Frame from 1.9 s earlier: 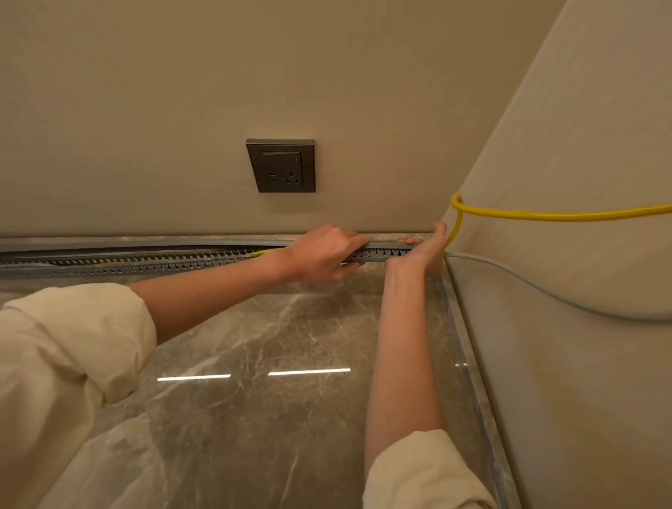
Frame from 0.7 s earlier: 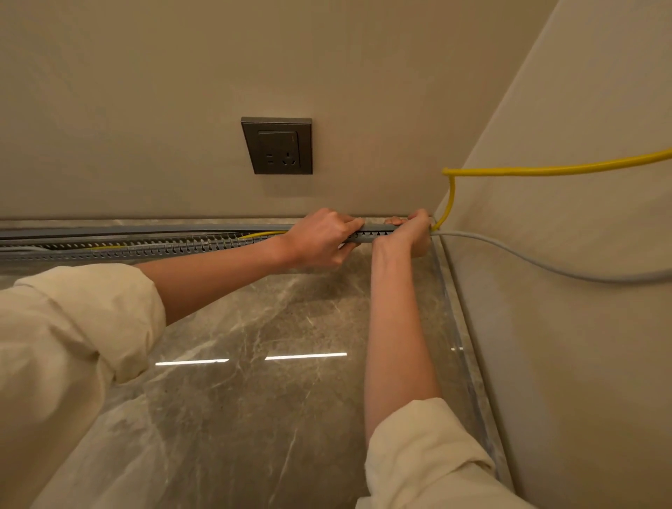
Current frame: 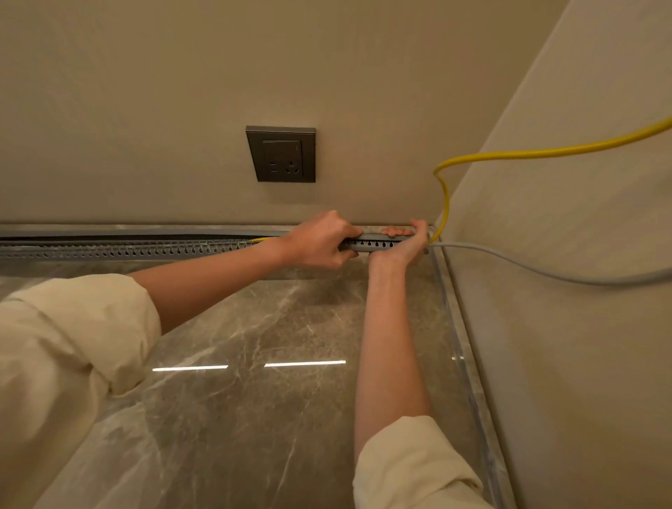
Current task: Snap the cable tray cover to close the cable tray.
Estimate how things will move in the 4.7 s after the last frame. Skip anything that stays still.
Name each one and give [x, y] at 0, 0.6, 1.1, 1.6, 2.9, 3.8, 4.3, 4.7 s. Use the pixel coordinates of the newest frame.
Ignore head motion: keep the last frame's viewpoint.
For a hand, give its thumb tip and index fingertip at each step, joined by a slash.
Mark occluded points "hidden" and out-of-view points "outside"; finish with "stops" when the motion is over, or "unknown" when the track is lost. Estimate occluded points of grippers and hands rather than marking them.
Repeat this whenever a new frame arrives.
grey slotted cable tray: [136, 251] [135, 255] [126, 264] [121, 259] [165, 261] [136, 261] [125, 262] [123, 261]
long grey cable tray cover: [136, 235] [135, 238] [125, 249] [119, 246] [164, 249] [135, 250] [124, 252] [121, 251]
left hand: [350, 251]/[348, 247] [351, 253]/[348, 252] [337, 266]/[328, 255] [259, 264]/[256, 245] [101, 263]/[100, 240] [87, 262]/[94, 242] [14, 257]/[17, 247] [16, 260]/[13, 256]
right hand: [405, 217]/[408, 234] [398, 225]/[402, 237] [395, 244]/[405, 255] [402, 237]/[407, 242] [296, 261]/[297, 251] [126, 260]/[150, 243] [131, 261]/[154, 248] [96, 264]/[113, 250]

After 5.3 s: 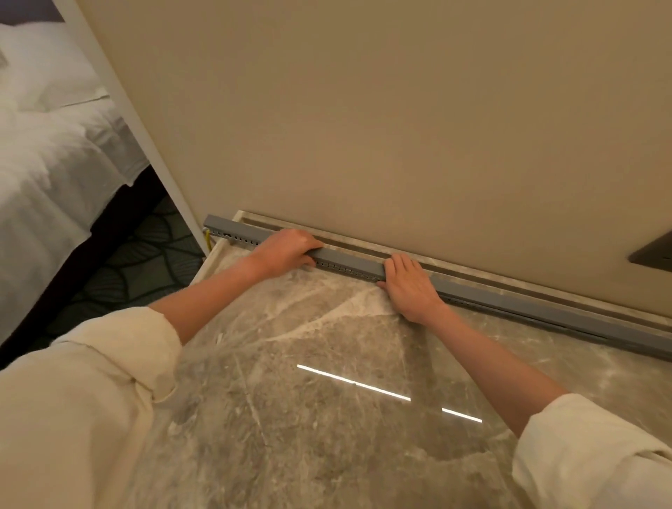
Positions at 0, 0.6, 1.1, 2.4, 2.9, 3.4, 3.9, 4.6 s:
grey slotted cable tray: [446, 299] [430, 292] [409, 292] [397, 290] stops
long grey cable tray cover: [446, 288] [430, 281] [409, 280] [396, 283] [393, 285] [394, 291] stops
left hand: [316, 263]/[314, 256] [259, 241]/[269, 228] [259, 239]/[266, 235] [251, 219]/[236, 240] [253, 208]/[240, 232] [246, 206]/[240, 232] [246, 209]/[244, 240] [227, 254]/[236, 240]
right hand: [376, 282]/[388, 273] [334, 274]/[337, 256] [267, 250]/[277, 246] [284, 246]/[279, 248] [279, 248]/[276, 248] [256, 257]/[266, 251] [264, 259]/[267, 252] [256, 258]/[265, 256]

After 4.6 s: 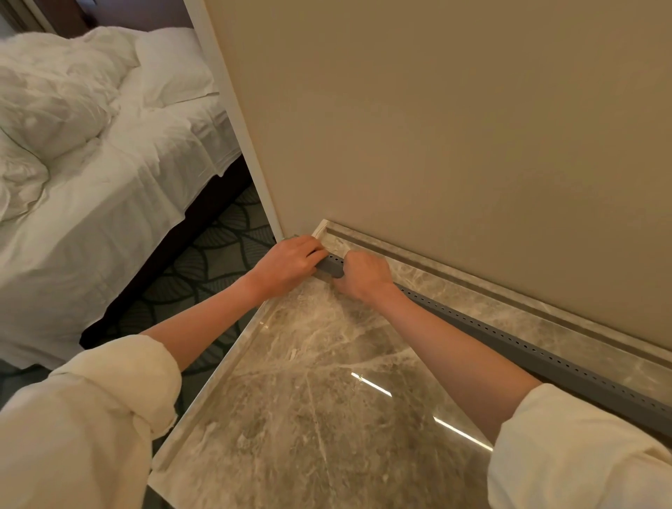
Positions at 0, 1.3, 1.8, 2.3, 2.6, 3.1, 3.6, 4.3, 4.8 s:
grey slotted cable tray: [494, 334] [497, 343] [490, 339] [489, 335] [489, 335] [502, 339] [533, 357] [566, 370] [576, 377]
long grey cable tray cover: [494, 343] [497, 334] [491, 328] [489, 327] [489, 327] [502, 332] [540, 354] [563, 383] [573, 388]
left hand: [309, 267]/[320, 255] [334, 239]/[317, 258] [333, 237]/[317, 250] [331, 235]/[318, 251] [335, 231]/[321, 251] [334, 228]/[317, 251] [402, 278]/[383, 269] [421, 317]/[420, 306] [458, 331]/[460, 319]
right hand: [336, 274]/[346, 273] [349, 271]/[348, 269] [344, 279]/[350, 273] [351, 276]/[352, 272] [350, 276]/[351, 268] [354, 280]/[363, 276] [418, 309]/[439, 311] [537, 377]/[544, 362] [589, 400]/[593, 382]

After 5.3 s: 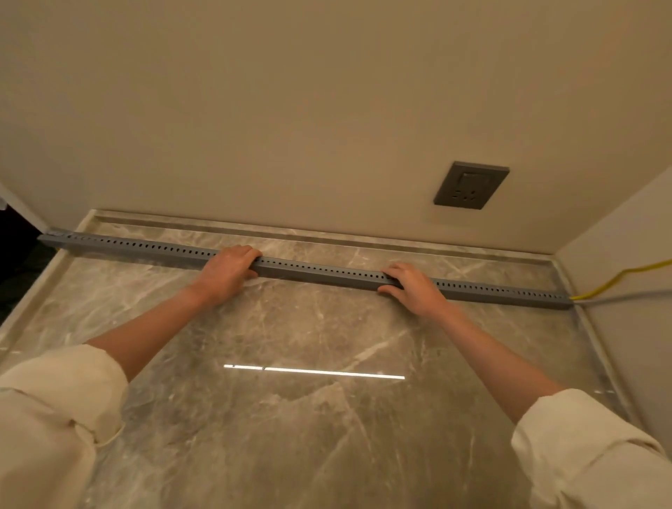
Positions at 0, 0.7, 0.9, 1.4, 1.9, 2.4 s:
grey slotted cable tray: [320, 272] [331, 269] [335, 245] [336, 227] [331, 229] [329, 231]
long grey cable tray cover: [320, 279] [331, 278] [335, 251] [336, 234] [331, 237] [329, 240]
left hand: [257, 270]/[258, 258] [292, 272]/[295, 258] [283, 254]/[295, 236] [297, 235]/[301, 220] [299, 242]/[294, 229] [300, 244]/[296, 224]
right hand: [379, 287]/[381, 274] [397, 284]/[401, 272] [401, 257]/[407, 243] [405, 242]/[412, 227] [407, 246]/[424, 234] [407, 250]/[421, 236]

